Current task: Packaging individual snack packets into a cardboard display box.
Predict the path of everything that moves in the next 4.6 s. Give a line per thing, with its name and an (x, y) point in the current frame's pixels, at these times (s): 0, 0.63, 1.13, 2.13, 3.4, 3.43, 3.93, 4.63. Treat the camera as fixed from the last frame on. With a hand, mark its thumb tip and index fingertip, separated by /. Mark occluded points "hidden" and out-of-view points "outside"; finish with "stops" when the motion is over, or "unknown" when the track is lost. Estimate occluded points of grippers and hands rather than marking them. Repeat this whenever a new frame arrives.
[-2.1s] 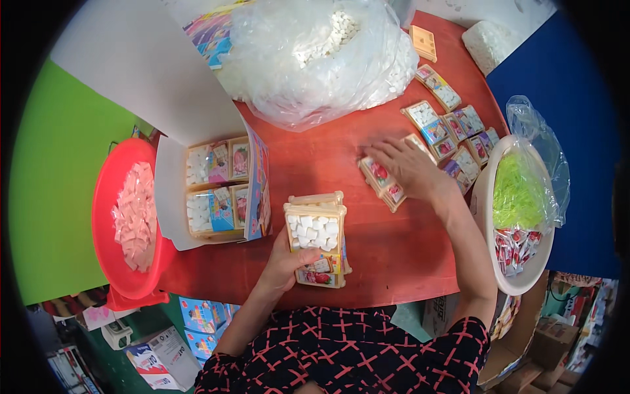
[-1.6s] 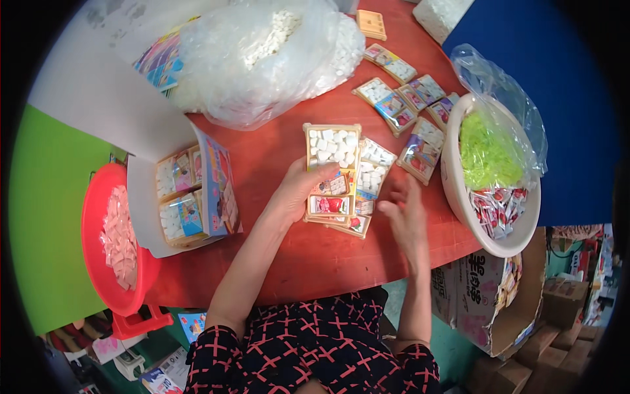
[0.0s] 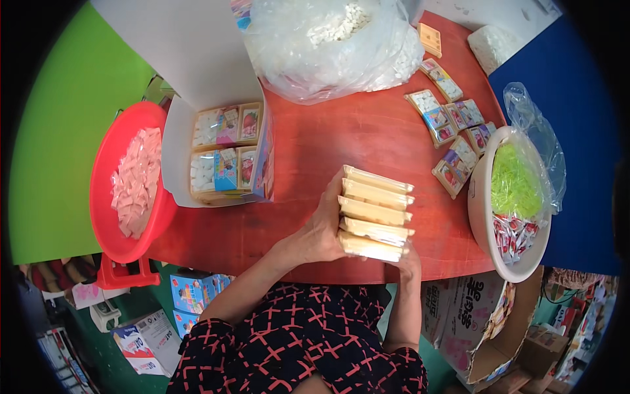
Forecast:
stack of snack packets: (376, 213) (385, 206) (382, 203) (402, 211) (404, 216) (403, 216) (392, 222) (375, 226)
left hand: (366, 252)/(361, 185) (385, 251)/(350, 173) (385, 246)/(343, 175) (389, 276)/(385, 217) (379, 234)/(394, 181) (378, 233)/(393, 180) (369, 244)/(370, 171) (373, 248)/(377, 186)
right hand: (363, 234)/(364, 207) (361, 254)/(367, 211) (357, 244)/(370, 208) (416, 239)/(397, 203) (389, 264)/(453, 200) (390, 260)/(452, 200) (380, 252)/(440, 204) (385, 249)/(387, 196)

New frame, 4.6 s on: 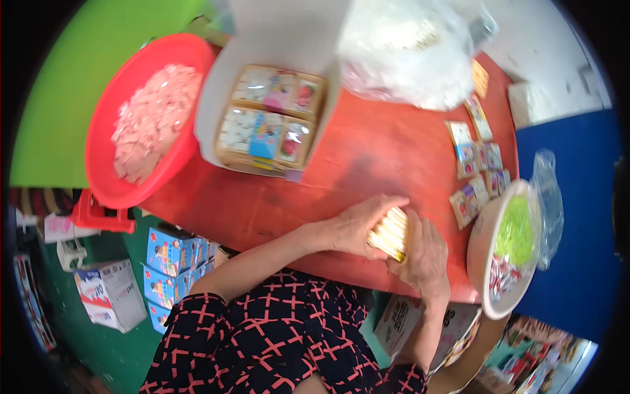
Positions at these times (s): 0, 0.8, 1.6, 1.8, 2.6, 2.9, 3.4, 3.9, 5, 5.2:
cardboard display box: (268, 113) (284, 114) (344, 158) (342, 160) (337, 159) (328, 160) (337, 141) (277, 113) (274, 109) (274, 109)
stack of snack packets: (391, 234) (418, 247) (362, 122) (348, 118) (344, 126) (329, 107) (328, 110) (273, 78) (289, 74) (289, 74)
blue-label snack packet: (463, 149) (463, 149) (463, 149) (463, 149) (463, 149) (463, 149) (463, 149) (463, 149) (370, 168) (368, 171)
purple-label snack packet: (470, 201) (470, 201) (470, 201) (470, 201) (470, 201) (470, 201) (470, 201) (470, 201) (406, 230) (409, 231)
left hand: (382, 255)/(406, 198) (333, 171)/(337, 153) (342, 193)/(345, 167) (342, 195)/(344, 168) (359, 195)/(344, 158) (355, 191)/(344, 156) (330, 187)/(326, 156) (274, 165)/(279, 146) (381, 184)/(376, 145) (371, 187)/(373, 141)
right hand: (392, 259)/(412, 210) (416, 270)/(435, 222) (366, 140)/(347, 90) (351, 134)/(336, 89) (374, 127)/(354, 78) (363, 143)/(344, 91) (347, 125)/(329, 90) (301, 96)/(313, 52) (417, 229)/(454, 219) (392, 253)/(439, 238)

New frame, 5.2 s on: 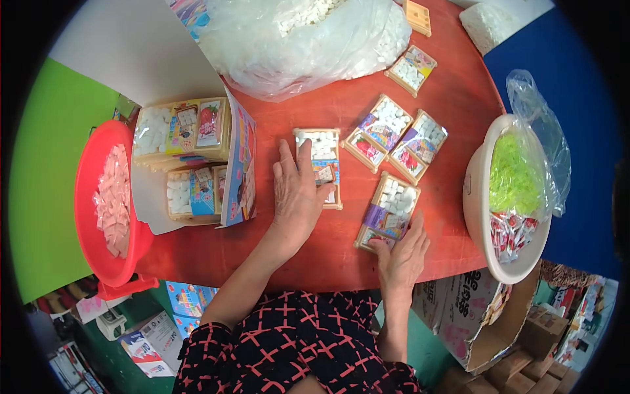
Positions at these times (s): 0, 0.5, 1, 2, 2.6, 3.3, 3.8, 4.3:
blue-label snack packet: (320, 168) (328, 173) (317, 156) (351, 101) hidden hidden hidden hidden
purple-label snack packet: (388, 214) (373, 209) (388, 203) (344, 113) hidden hidden hidden hidden
purple-label snack packet: (377, 132) (377, 132) (377, 132) (355, 160) (318, 191) hidden hidden hidden
purple-label snack packet: (417, 146) (417, 146) (417, 146) (410, 99) (397, 122) (317, 187) (319, 178) hidden
yellow-label snack packet: (411, 69) (411, 69) (411, 69) (411, 69) (411, 69) (411, 69) (406, 191) hidden
stack of snack packets: hidden hidden hidden (351, 145) (320, 183) (311, 180) (307, 168) (347, 196)
left hand: (326, 185)/(305, 140) (321, 183)/(297, 150) (322, 173)/(310, 143) (359, 149)/(339, 130) (317, 186)/(317, 164) (333, 198)/(314, 157) (331, 191)/(298, 154) (351, 239)/(327, 174)
right hand: (373, 244)/(419, 213) (357, 238)/(406, 202) (380, 212)/(400, 188) (430, 107)/(430, 94) (404, 123)/(407, 116) (355, 171)/(354, 135) (411, 181)/(413, 178) (352, 261)/(377, 172)

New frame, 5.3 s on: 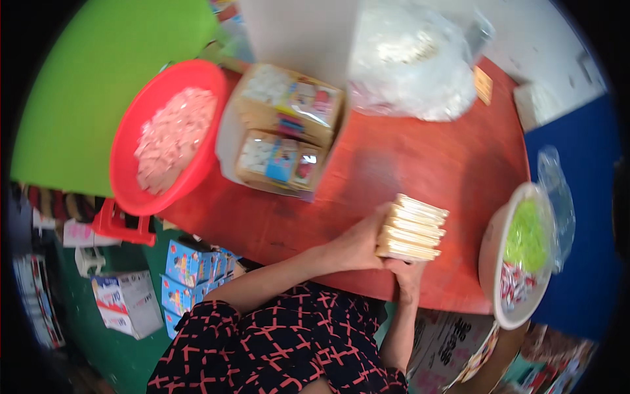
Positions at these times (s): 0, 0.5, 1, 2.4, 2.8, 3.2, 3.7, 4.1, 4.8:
cardboard display box: (283, 128) (291, 130) (340, 148) (336, 152) (335, 146) (334, 136) (348, 141) (341, 133) (354, 132)
stack of snack packets: (412, 229) (445, 237) (356, 204) (346, 148) (342, 146) (340, 145) (348, 139) stops
left hand: (396, 265)/(399, 208) (331, 202)/(320, 177) (391, 225)/(397, 197) (380, 243)/(388, 206) (373, 245)/(380, 209) (334, 192)/(326, 166) (301, 181)/(299, 168) (355, 225)/(348, 180) (357, 232)/(355, 203)
right hand: (377, 264)/(404, 224) (440, 277)/(453, 217) (347, 225)/(351, 168) (323, 147)/(340, 134) (324, 147)/(341, 124) (324, 155)/(345, 124) (329, 148)/(347, 120) (335, 143)/(357, 119) (332, 144)/(356, 109)

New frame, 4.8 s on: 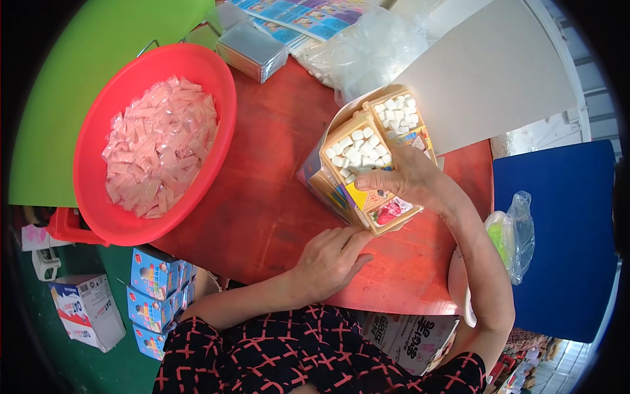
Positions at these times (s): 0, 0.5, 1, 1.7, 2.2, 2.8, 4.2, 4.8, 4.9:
cardboard display box: (366, 163) (381, 154) (386, 159) (384, 156) (384, 147) (384, 158) (366, 159) stops
stack of snack packets: (369, 172) (369, 192) (371, 193) (377, 181) (381, 174) (394, 189) (385, 193) (384, 196) (383, 199)
left hand: (365, 260)/(368, 235) (350, 218)/(396, 165) (348, 191)/(395, 157) (360, 189)/(389, 165) (359, 176)/(393, 146) (369, 218)/(416, 169) (353, 227)/(406, 166) (348, 224)/(404, 170) (347, 223)/(405, 175)
right hand: (355, 179)/(371, 139) (360, 175)/(378, 151) (370, 180)/(384, 149) (387, 222)/(426, 178) (381, 236)/(401, 214) (416, 224)/(430, 212) (424, 179)/(420, 156) (417, 184)/(411, 174) (416, 185)/(411, 178)

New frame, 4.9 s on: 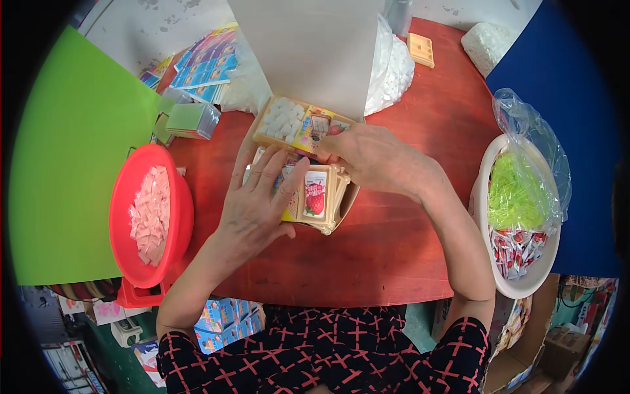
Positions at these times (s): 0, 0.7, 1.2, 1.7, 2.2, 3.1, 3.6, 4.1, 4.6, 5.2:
cardboard display box: (305, 158) (319, 150) (337, 149) (337, 149) (337, 149) (337, 149) (337, 149) (337, 149) (333, 150) (342, 172)
stack of snack packets: (303, 192) (293, 188) (294, 173) (306, 168) (305, 170) (311, 181) (312, 185) (309, 180) (303, 189) (318, 217)
left hand: (291, 226)/(303, 160) (291, 211)/(270, 167) (323, 202)/(277, 184) (304, 185)/(290, 179) (308, 196)/(291, 189) (313, 200)/(303, 157) (308, 196)/(295, 156) (296, 190)/(288, 165) (267, 165)/(258, 166) (284, 209)/(259, 171)
right hand: (337, 160)/(330, 155) (315, 214)/(300, 145) (326, 210)/(301, 136) (328, 201)/(318, 139) (331, 210)/(322, 136) (332, 224)/(320, 152) (338, 202)/(325, 148) (323, 201)/(310, 121) (307, 209)/(303, 119) (323, 235)/(298, 163)

